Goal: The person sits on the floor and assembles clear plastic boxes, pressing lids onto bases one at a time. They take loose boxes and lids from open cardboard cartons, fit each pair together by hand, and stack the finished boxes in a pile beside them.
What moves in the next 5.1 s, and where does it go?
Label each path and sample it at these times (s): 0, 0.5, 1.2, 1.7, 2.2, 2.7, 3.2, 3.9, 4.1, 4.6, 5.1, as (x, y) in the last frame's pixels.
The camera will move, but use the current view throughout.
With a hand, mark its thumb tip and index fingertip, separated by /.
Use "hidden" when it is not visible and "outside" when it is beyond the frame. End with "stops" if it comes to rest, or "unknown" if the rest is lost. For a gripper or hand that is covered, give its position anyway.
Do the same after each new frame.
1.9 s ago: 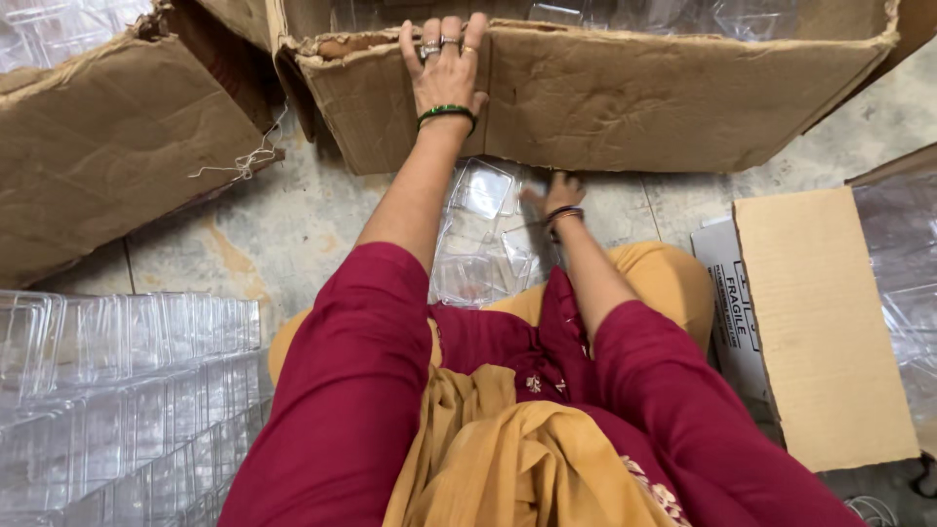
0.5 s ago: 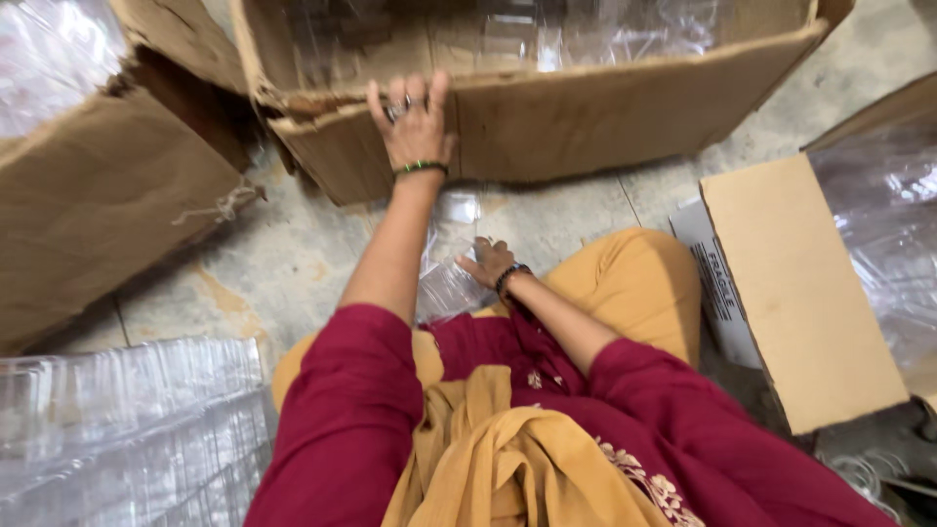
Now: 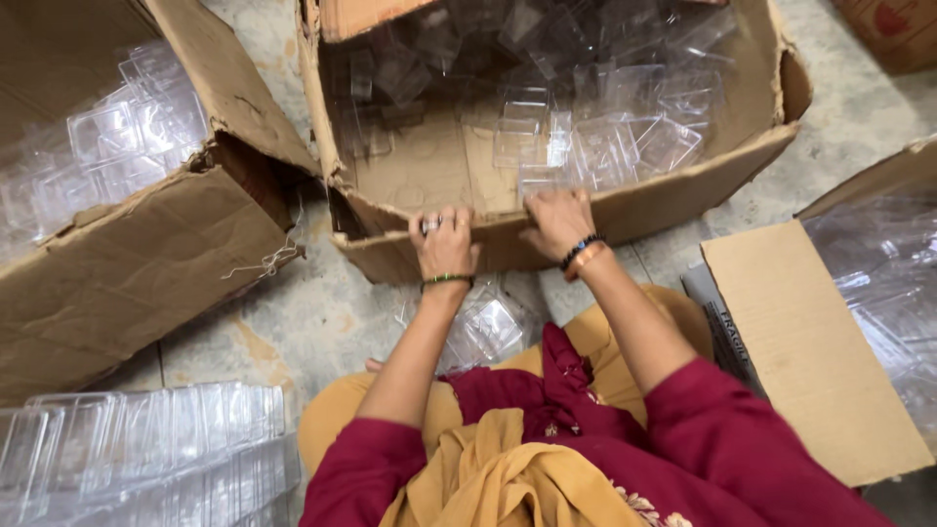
large torn cardboard carton with orange flap: (549, 124) (520, 102) (520, 121) (517, 107) (522, 111) (509, 129) (500, 110) (501, 104) (503, 102) (512, 96) (545, 110)
handful of clear plastic box parts: hidden (555, 172) (555, 172) (559, 182) (489, 47) (543, 399) (475, 355) stops
left hand: (478, 245)/(469, 212) (485, 237)/(475, 212) (492, 248)/(482, 217) (485, 241)/(484, 222) (492, 240)/(486, 207) (491, 233)/(483, 195) (492, 235)/(485, 199) (494, 243)/(489, 211) (497, 244)/(491, 212) (497, 240)/(491, 208) (491, 228)/(481, 195)
right hand: (518, 235)/(529, 207) (534, 157)/(545, 120) (539, 226)/(531, 203) (555, 248)/(550, 224) (528, 147)/(523, 94) (524, 414)/(515, 380) (513, 294)/(511, 269) (594, 204)/(598, 193) (601, 198)/(604, 189) (599, 169)/(599, 165) (566, 148)/(565, 140)

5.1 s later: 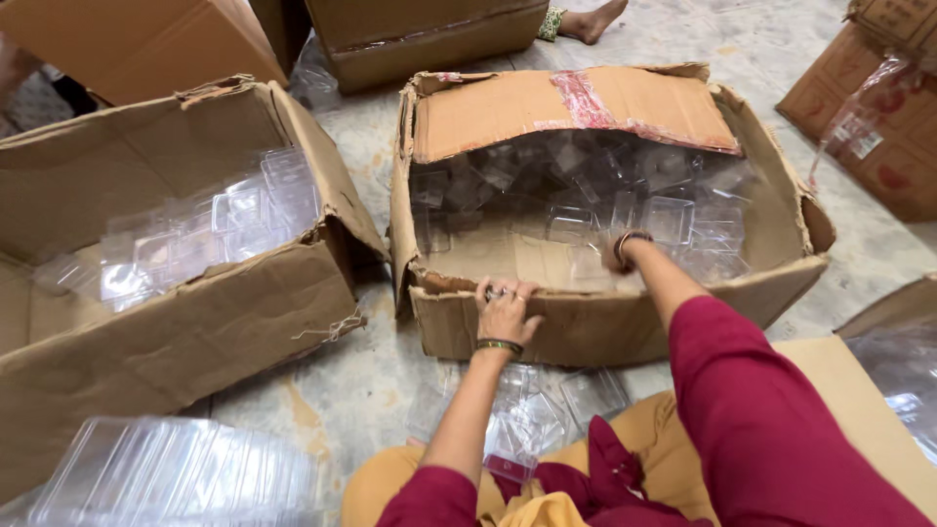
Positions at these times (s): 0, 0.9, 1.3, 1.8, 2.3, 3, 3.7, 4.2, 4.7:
large torn cardboard carton with orange flap: (600, 220) (613, 296) stops
clear plastic lid: (593, 266) outside (421, 517) (424, 505) outside outside outside outside outside
clear plastic box base: hidden hidden (575, 512) (575, 512) (537, 502) (530, 499) outside outside outside
left hand: (541, 318)/(535, 286) (412, 506)/(414, 450) (369, 504)/(407, 435) (378, 491)/(415, 435) (472, 496)/(479, 462) (471, 521)/(479, 485) outside/(476, 486) outside/(485, 500) outside/(474, 503)
right hand: (611, 255)/(610, 248) (536, 504)/(516, 484) (569, 416)/(570, 404) (546, 391)/(554, 382) outside/(528, 492) outside/(519, 483) outside/(524, 495) outside/(516, 509) outside/(504, 521)

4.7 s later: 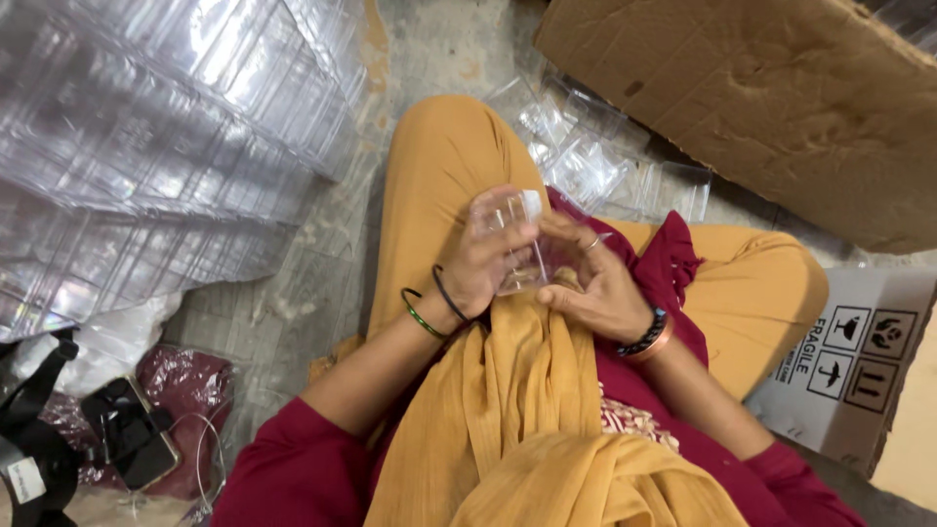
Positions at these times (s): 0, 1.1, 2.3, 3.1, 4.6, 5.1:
clear plastic lid: (518, 243) (317, 274) stops
clear plastic box base: (520, 255) (326, 278) (311, 279) stops
clear plastic lid: hidden hidden (510, 242) (495, 233) (530, 256) (520, 268)
clear plastic box base: hidden hidden hidden (598, 119) (540, 263) (530, 274)
left hand: (531, 234)/(526, 195) (318, 287)/(322, 298) (517, 229)/(524, 183) (467, 204)/(509, 180) (535, 234)/(526, 180) (515, 233)/(539, 223)
right hand: (544, 295)/(547, 224) (549, 240)/(560, 203) (558, 105)/(562, 83) (608, 137)/(617, 111) (539, 288)/(565, 205) (519, 302)/(528, 224)

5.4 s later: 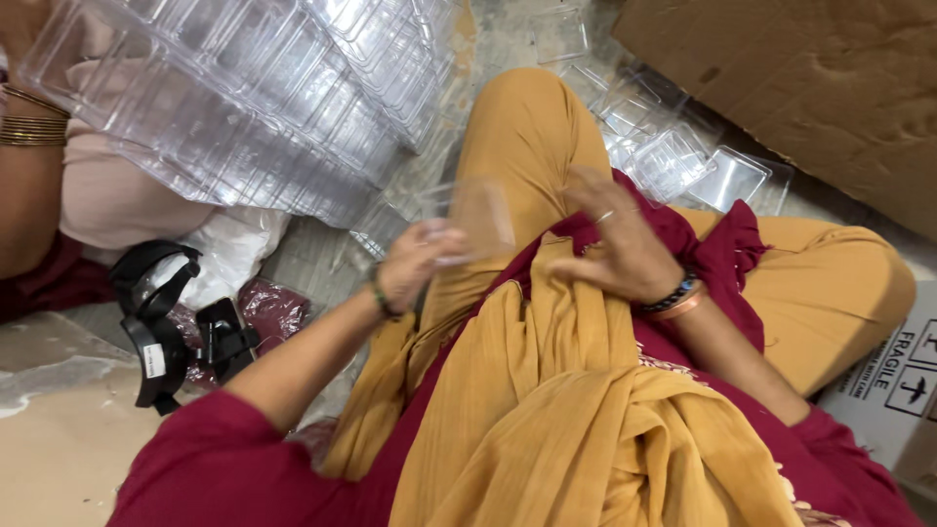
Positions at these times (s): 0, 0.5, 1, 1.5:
clear plastic lid: (468, 220) (384, 225) (387, 219) (389, 215)
clear plastic box base: (473, 225) (384, 231) (386, 225) (388, 219)
left hand: (447, 241)/(446, 231) (375, 225)/(367, 249) (384, 233)/(385, 254) (577, 191)/(561, 158)
right hand: (556, 265)/(570, 192) (633, 219)/(658, 180) (637, 186)/(659, 169) (675, 189)/(676, 193)

